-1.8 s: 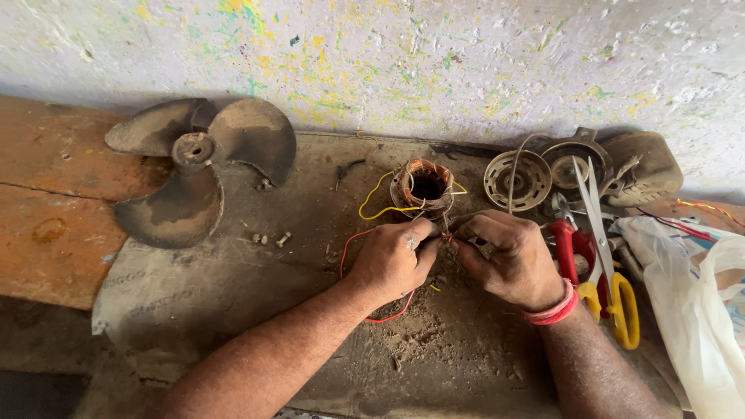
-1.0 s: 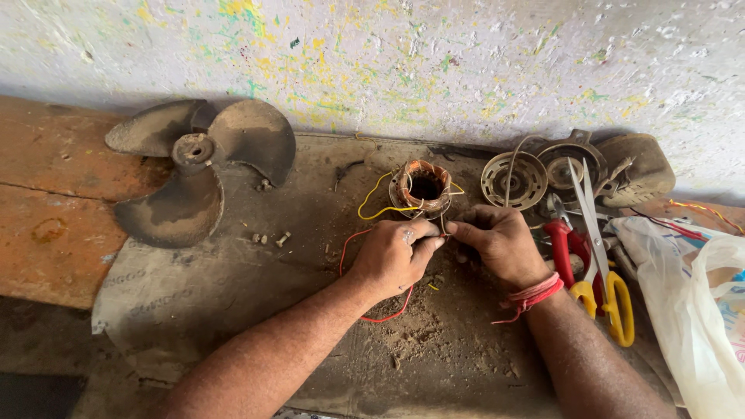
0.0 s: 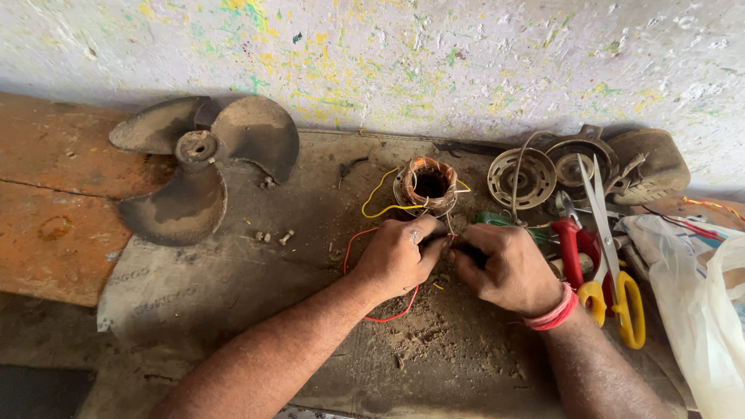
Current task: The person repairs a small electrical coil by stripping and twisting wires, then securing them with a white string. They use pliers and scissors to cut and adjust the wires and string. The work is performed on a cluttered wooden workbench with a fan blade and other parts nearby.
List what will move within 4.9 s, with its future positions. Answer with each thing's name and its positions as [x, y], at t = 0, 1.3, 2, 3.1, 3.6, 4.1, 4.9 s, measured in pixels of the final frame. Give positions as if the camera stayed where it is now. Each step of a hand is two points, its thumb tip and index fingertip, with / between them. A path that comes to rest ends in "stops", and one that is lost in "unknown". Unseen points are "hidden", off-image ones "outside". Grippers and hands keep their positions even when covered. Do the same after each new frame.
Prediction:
right hand: [460, 257]/[467, 257] [459, 248]/[470, 250] [457, 250]/[458, 247] [456, 248]/[459, 251] [462, 245]/[462, 240] [465, 232]/[464, 229] [479, 215]/[480, 211]

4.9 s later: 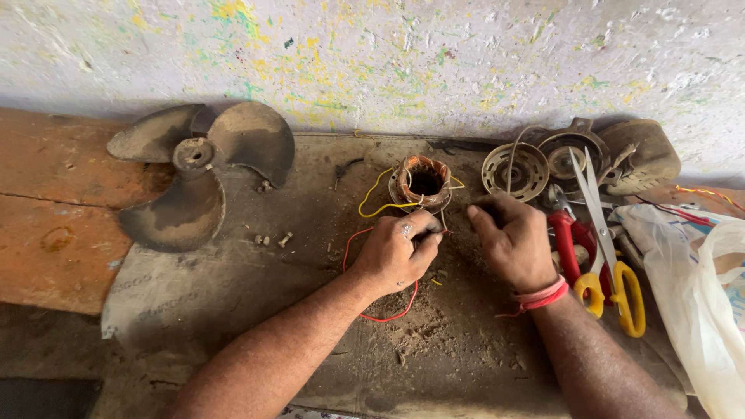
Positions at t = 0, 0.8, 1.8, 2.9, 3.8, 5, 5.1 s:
left hand: [438, 235]/[435, 233] [437, 235]/[445, 222] stops
right hand: [472, 210]/[474, 206] [456, 228]/[445, 234] [461, 222]/[454, 240] [476, 234]/[472, 218] [463, 238]/[468, 224] [458, 224]/[469, 236] [466, 220]/[458, 240]

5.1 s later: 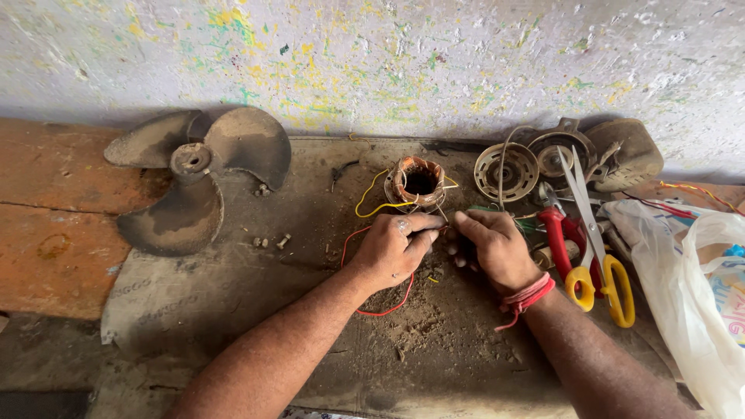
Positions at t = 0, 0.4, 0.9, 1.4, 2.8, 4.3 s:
right hand: [459, 219]/[452, 239] [458, 234]/[459, 220] [461, 221]/[466, 238] [451, 225]/[463, 229] [455, 237]/[453, 221] [457, 221]/[463, 207]

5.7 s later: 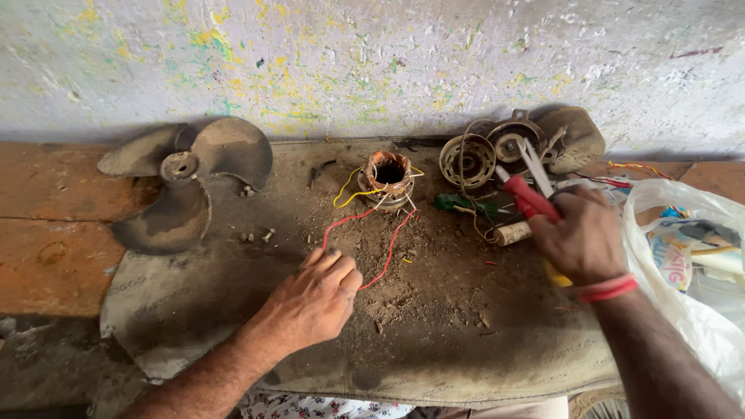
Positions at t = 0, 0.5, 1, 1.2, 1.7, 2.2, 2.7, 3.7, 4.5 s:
red wire: [377, 278] [408, 264] [417, 226] [419, 213] [426, 215] [415, 214] [357, 231] stops
yellow wire: [335, 203] [335, 203] [335, 203] [335, 203] [335, 203] [335, 203] [335, 203] [332, 204] [357, 96]
red-handled cutting pliers: [524, 193] [554, 199] [506, 246] [449, 264] [440, 256] [438, 265] [472, 331] [455, 132] [408, 171]
left hand: [352, 294]/[349, 286] [391, 273]/[384, 273] [398, 236]/[396, 236] [402, 225]/[399, 222] [404, 233]/[398, 230] [398, 238]/[395, 238] [385, 296]/[379, 281] [342, 166]/[346, 151] [351, 102]/[351, 97]
right hand: [540, 212]/[553, 214] [586, 261]/[550, 178] [491, 293]/[481, 264] [462, 302]/[451, 279] [431, 290]/[425, 255] [425, 294]/[438, 281] [486, 371]/[484, 357] [440, 153]/[438, 137] [424, 206]/[396, 190]

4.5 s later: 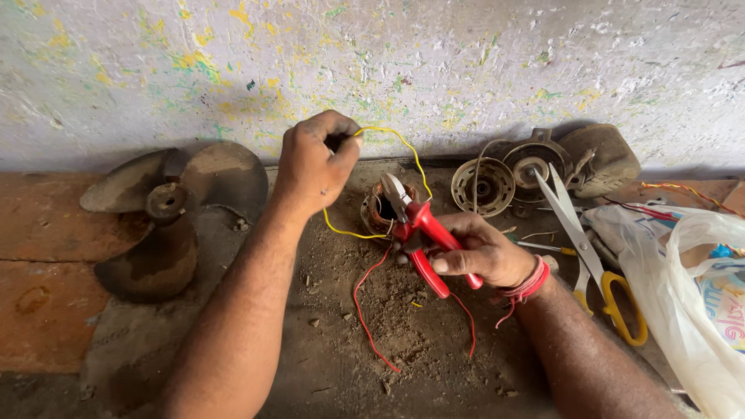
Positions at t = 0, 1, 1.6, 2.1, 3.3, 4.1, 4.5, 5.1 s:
yellow wire: [361, 133] [421, 165] [420, 163] [344, 232] stops
red-handled cutting pliers: [419, 223] [433, 212] [429, 216] [473, 185] [494, 198] [504, 208] stops
white plastic bag: [687, 289] [687, 289] [687, 289] [687, 289] [687, 289] [719, 300] [719, 302] [740, 289]
left hand: [354, 142]/[354, 136] [392, 164]/[396, 158] [390, 164]/[392, 160] [343, 152]/[332, 122] [326, 146]/[324, 140] [339, 148]/[337, 141] [342, 152]/[340, 146] [345, 153]/[342, 147]
right hand: [438, 268]/[406, 242] [436, 262]/[419, 234] [420, 264]/[418, 245] [454, 228]/[464, 206] [487, 208]/[514, 190] [743, 334]/outside [722, 320]/[729, 300] outside

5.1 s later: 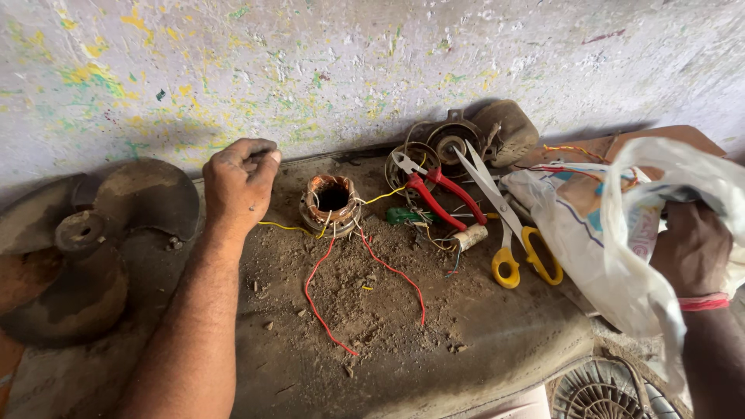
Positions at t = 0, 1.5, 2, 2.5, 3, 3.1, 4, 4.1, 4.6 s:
white plastic bag: [629, 227] [631, 230] [655, 247] [684, 243] [676, 214] [668, 203] [596, 234] [587, 227] [574, 235]
spool of white string: hidden hidden hidden hidden hidden hidden [404, 235] [391, 232] [392, 250]
left hand: [274, 154]/[270, 148] [283, 159]/[278, 152] [560, 304]/[543, 192] [603, 167]/[604, 157] [578, 210]/[588, 178] [562, 204]/[578, 171] [552, 286]/[554, 273] [545, 291]/[544, 278] [522, 200]/[522, 193]
right hand: [648, 214]/[663, 213] [539, 244]/[541, 226] [539, 234]/[546, 193] [566, 271]/[574, 267] [560, 200]/[563, 190] [562, 205]/[567, 193] [436, 268]/[417, 249] [431, 265]/[410, 250] [559, 262]/[550, 264]

